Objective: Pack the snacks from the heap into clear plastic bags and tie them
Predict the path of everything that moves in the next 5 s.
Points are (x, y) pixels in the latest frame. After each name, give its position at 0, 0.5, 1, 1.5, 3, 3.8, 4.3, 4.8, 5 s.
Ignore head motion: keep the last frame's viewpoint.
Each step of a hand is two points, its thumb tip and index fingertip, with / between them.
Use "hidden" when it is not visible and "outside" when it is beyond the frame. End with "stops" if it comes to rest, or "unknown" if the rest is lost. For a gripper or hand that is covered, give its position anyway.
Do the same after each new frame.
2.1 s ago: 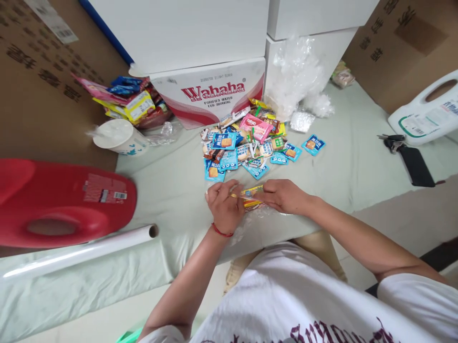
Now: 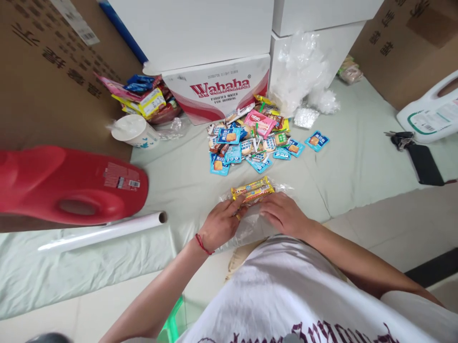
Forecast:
yellow snack bundle in clear plastic: (253, 191) (244, 196) (244, 196) (245, 197) (257, 192) (260, 192) stops
left hand: (239, 215)/(249, 208) (218, 215)/(226, 205) (241, 221)/(241, 214) (204, 204)/(206, 208) (241, 199)/(243, 201) (247, 208)/(260, 192) (250, 203)/(260, 193) stops
right hand: (262, 212)/(259, 214) (248, 184)/(248, 185) (248, 185)/(249, 187) (248, 187)/(248, 188) (248, 200)/(236, 188) (292, 189)/(285, 179) (302, 195)/(299, 185) (305, 184)/(301, 187) (294, 197)/(295, 182)

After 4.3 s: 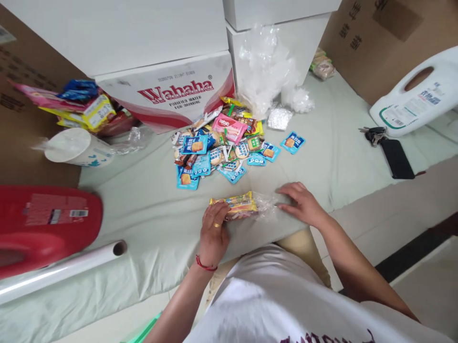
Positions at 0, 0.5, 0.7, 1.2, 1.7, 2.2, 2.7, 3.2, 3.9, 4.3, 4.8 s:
yellow snack bundle in clear plastic: (235, 206) (234, 206) (234, 206) (235, 204) (234, 205) (227, 206) (228, 205) (227, 206) (230, 205) (230, 205) (226, 205)
right hand: (278, 204)/(276, 194) (280, 193)/(278, 196) (271, 207)/(271, 190) (285, 190)/(285, 193) (260, 214)/(262, 204) (257, 213)/(259, 199) (263, 192)/(267, 197) (269, 207)/(271, 197) (270, 199)/(265, 186) (261, 197)/(265, 190) (244, 194)/(249, 197)

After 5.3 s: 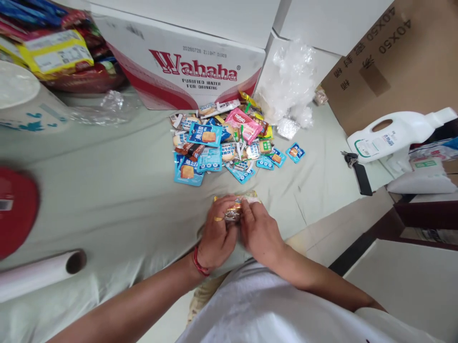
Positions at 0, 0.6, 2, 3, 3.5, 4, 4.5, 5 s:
yellow snack bundle in clear plastic: (235, 207) (244, 203) (323, 159) (323, 94) stops
white paper cup with blue print: (30, 100) (30, 100) (30, 100) (30, 100) (30, 100) (30, 100) (15, 88) (277, 156)
balled-up plastic film: hidden hidden hidden hidden outside outside (73, 101) (307, 161)
left hand: (232, 221)/(243, 201) (254, 226)/(254, 201) (257, 186)/(258, 188) unknown
right hand: (244, 218)/(239, 202) (269, 223)/(261, 221) (325, 152)/(323, 157) unknown

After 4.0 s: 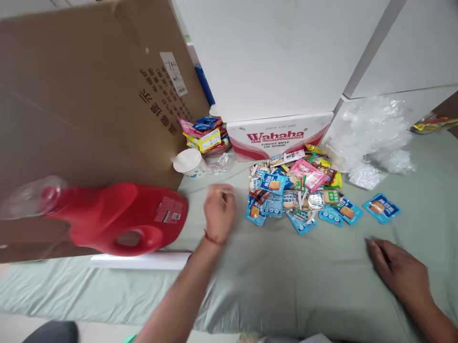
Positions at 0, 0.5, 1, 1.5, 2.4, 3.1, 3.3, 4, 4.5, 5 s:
white paper cup with blue print: (191, 163) (196, 165) (333, 230) (431, 267) outside (353, 260) (351, 267) outside (428, 144) (428, 144)
balled-up plastic film: (184, 160) (211, 169) (383, 254) (386, 233) (414, 164) (333, 217) (333, 217) (333, 217) (333, 217) (327, 217)
left hand: (232, 192)/(233, 189) (209, 177)/(205, 175) (329, 264)/(345, 269) (388, 302)/(407, 277) (338, 254)/(345, 254) (347, 257)/(342, 236) (340, 252)/(340, 233) (336, 243)/(331, 227) (338, 253)/(344, 234) (334, 256)/(344, 258)
right hand: (369, 245)/(371, 249) (375, 245)/(371, 246) (400, 265)/(374, 241) outside/(429, 246) outside (397, 247)/(368, 240) (399, 286)/(378, 259) outside (376, 225)/(370, 210) (324, 230)/(326, 213)

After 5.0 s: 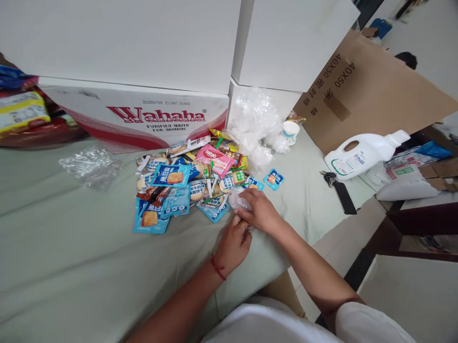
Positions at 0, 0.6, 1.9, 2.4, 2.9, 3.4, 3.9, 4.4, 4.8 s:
balled-up plastic film: (239, 199) (240, 199) (258, 146) hidden hidden hidden hidden hidden hidden
crumpled clear plastic wrap: (90, 168) (90, 168) (90, 168) (90, 168) (90, 168) (90, 168) (81, 166) (242, 234) (285, 165)
left hand: (246, 231)/(254, 229) (242, 235)/(251, 237) (245, 239)/(253, 242) (245, 241)/(253, 243) (191, 231)/(203, 224) (70, 189)/(78, 180) (100, 184)/(74, 174) (235, 242)/(242, 244) (230, 248)/(236, 243)
right hand: (237, 212)/(237, 196) (239, 205)/(243, 186) (255, 151)/(260, 142) unknown

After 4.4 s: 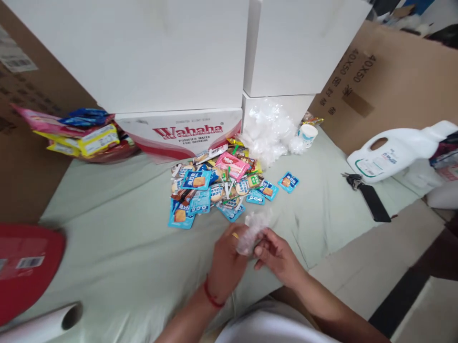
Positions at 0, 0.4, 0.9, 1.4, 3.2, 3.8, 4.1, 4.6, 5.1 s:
white paper cup with blue print: (307, 134) (307, 134) (307, 134) (307, 134) (307, 134) (307, 134) (307, 134) (307, 134) (303, 124)
crumpled clear plastic wrap: (253, 232) (298, 166) hidden hidden hidden hidden hidden hidden hidden
pink translucent plastic bowl: (106, 153) (106, 153) (106, 153) (110, 148) (229, 151) (328, 190) (335, 156) (327, 135) (319, 129)
bunch of large colorful snack packets: (79, 131) (79, 131) (79, 131) (79, 129) (173, 188) (191, 177) stops
left hand: (247, 238)/(253, 241) (244, 245)/(250, 241) (167, 214)/(171, 213) (130, 146)/(120, 156) (195, 183)/(200, 186) (271, 209)/(279, 207) (278, 229)/(283, 221) (274, 228)/(281, 220) (270, 229)/(278, 225)
right hand: (258, 247)/(252, 237) (293, 173)/(297, 178) unknown

